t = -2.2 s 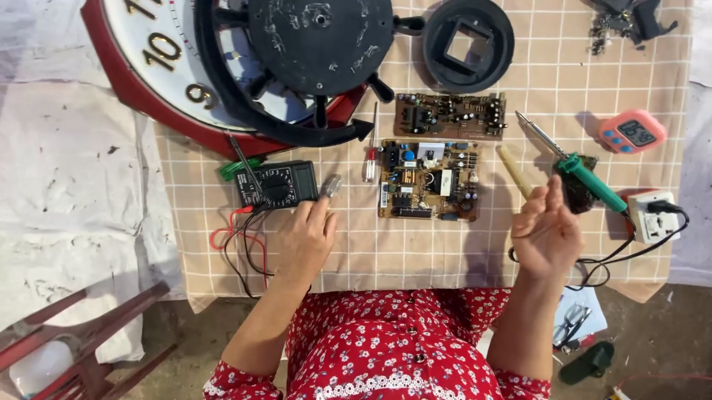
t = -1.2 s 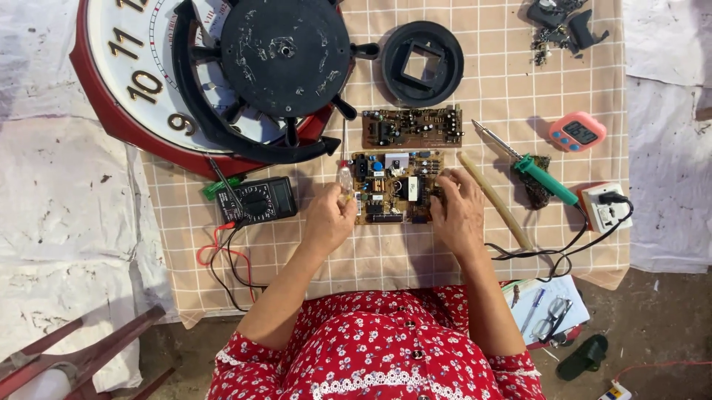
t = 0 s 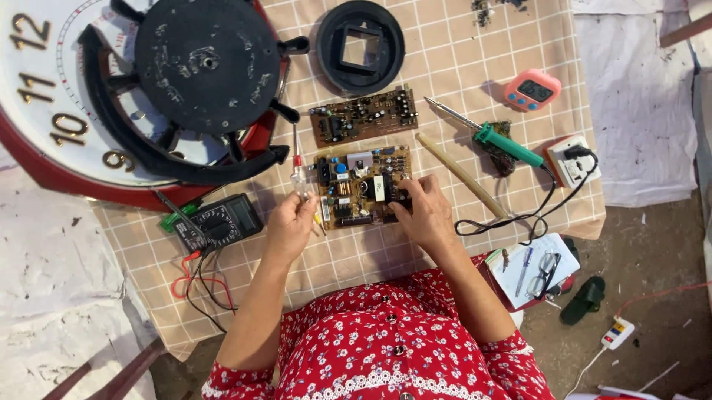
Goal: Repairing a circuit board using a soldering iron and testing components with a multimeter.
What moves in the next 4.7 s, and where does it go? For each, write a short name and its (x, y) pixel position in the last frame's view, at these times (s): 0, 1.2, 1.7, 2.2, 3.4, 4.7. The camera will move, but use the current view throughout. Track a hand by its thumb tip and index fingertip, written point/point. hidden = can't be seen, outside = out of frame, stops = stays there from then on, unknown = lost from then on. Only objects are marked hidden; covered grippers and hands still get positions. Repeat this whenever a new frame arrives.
clear-handled yellow tester screwdriver: (306, 198) (318, 193) (317, 183) (318, 184) (314, 181) (302, 191)
tan power supply circuit board: (365, 188) (372, 198) stops
left hand: (316, 201)/(319, 209) (331, 186)/(322, 181) (328, 184)/(329, 169) (343, 177)/(333, 174) (334, 181)/(319, 175) (307, 194)/(313, 179)
right hand: (392, 207)/(400, 185) (421, 202)/(416, 193) (423, 201)/(418, 194) (425, 204)/(422, 197) (422, 204)/(418, 197) (420, 205)/(414, 199)

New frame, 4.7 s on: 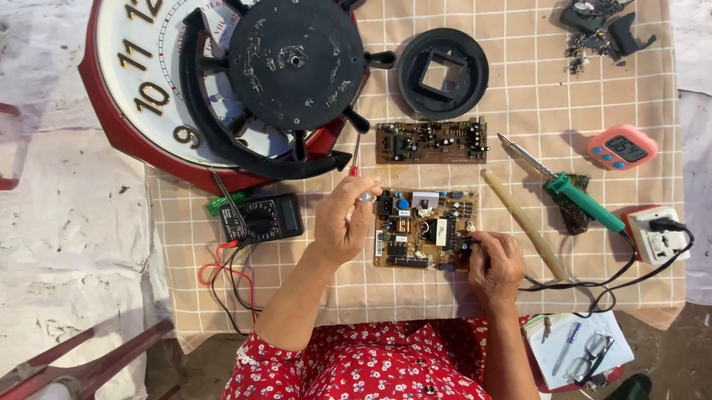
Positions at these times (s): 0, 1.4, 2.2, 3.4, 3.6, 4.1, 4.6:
clear-handled yellow tester screwdriver: (365, 198) (349, 191) (360, 202) (427, 193) (431, 201) (437, 205) (438, 209)
left hand: (370, 201)/(379, 187) (365, 192)/(358, 184) (372, 205)/(365, 204) (441, 195)/(452, 182) (447, 205)/(455, 189) (445, 212)/(453, 194) (452, 216)/(459, 197)

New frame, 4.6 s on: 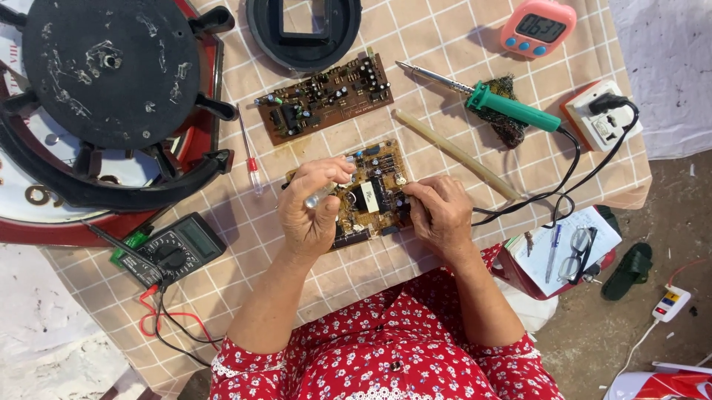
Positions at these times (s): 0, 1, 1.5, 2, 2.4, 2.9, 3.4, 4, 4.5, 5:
clear-handled yellow tester screwdriver: (319, 197) (328, 205) (337, 205) (329, 207) (343, 216) (350, 214) (331, 205) (329, 197) (332, 195) (340, 207)
left hand: (336, 200)/(341, 173) (350, 205)/(353, 182) (340, 217)/(361, 186) (353, 212)/(354, 193) (366, 222)/(362, 197) (357, 220)/(373, 200) (331, 214)/(342, 181) (320, 213)/(346, 173) (341, 202)/(349, 180) (366, 205)/(357, 197)
right hand: (412, 196)/(406, 191) (412, 196)/(405, 192) (412, 197)/(406, 191) (413, 195)/(405, 189) (414, 196)/(407, 190) (424, 198)/(416, 191) (429, 195)/(418, 189) (416, 196)/(410, 191) stops

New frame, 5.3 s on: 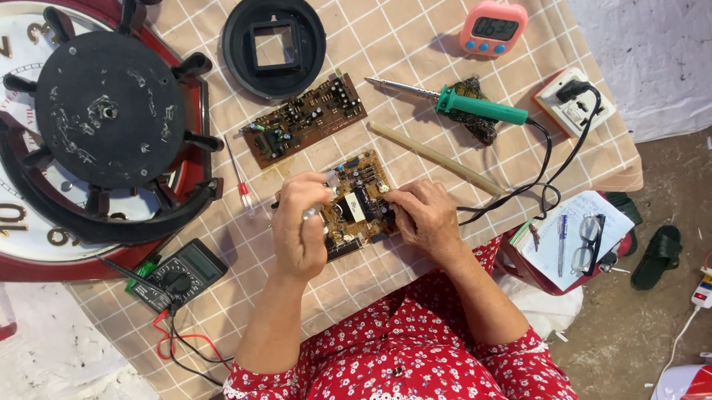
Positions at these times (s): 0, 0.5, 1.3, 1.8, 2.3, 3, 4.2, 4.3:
clear-handled yellow tester screwdriver: (311, 212) (311, 207) (357, 184) (375, 198) (375, 187) (384, 196) stops
left hand: (313, 220)/(332, 196) (311, 212)/(328, 186) (366, 188)/(377, 177) (403, 204)/(392, 189) (368, 191)/(399, 169) (388, 201)/(409, 182) (382, 196)/(403, 180) (400, 197)/(402, 187)

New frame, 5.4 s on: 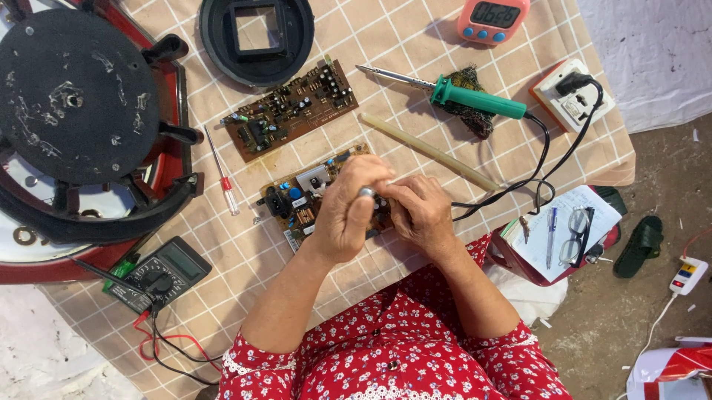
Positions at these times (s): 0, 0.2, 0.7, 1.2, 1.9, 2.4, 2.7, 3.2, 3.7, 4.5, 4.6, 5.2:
clear-handled yellow tester screwdriver: (366, 193) (367, 197) (365, 192) (347, 192) (373, 206) (292, 222) (248, 244) (219, 271) (224, 270) (256, 280) (259, 279) (284, 280)
left hand: (367, 203)/(394, 181) (394, 206)/(386, 186) (364, 199)/(393, 178) (376, 189)/(373, 188) (407, 220)/(384, 193) (320, 217)/(329, 213) (259, 245)/(274, 230) (224, 267)/(233, 246) (235, 265)/(241, 248) (271, 273)/(276, 256) (274, 272)/(279, 256) (304, 282)/(293, 268)

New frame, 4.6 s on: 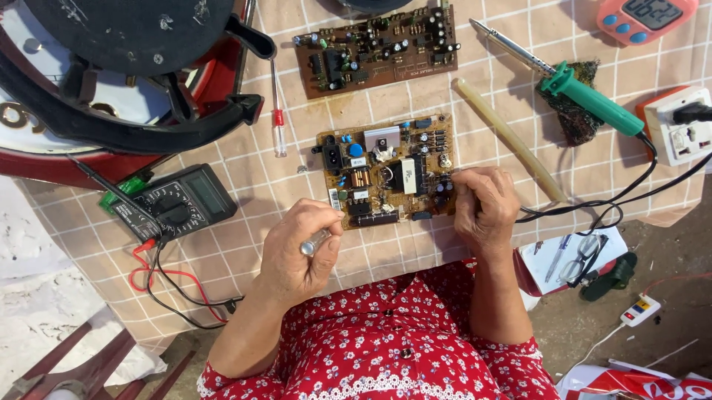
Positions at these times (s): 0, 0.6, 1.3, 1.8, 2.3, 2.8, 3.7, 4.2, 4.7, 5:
clear-handled yellow tester screwdriver: (317, 241) (346, 249) (317, 239) (332, 247) (322, 242) (316, 235) (325, 234) (323, 236) (305, 237) (266, 223)
left hand: (338, 238)/(343, 220) (371, 257)/(356, 237) (346, 247)/(340, 226) (353, 254)/(346, 239) (331, 249)/(342, 233) (350, 236)/(333, 220) (340, 242)/(336, 225) (334, 240)/(346, 224) (331, 244)/(316, 230) (292, 221)/(279, 213)

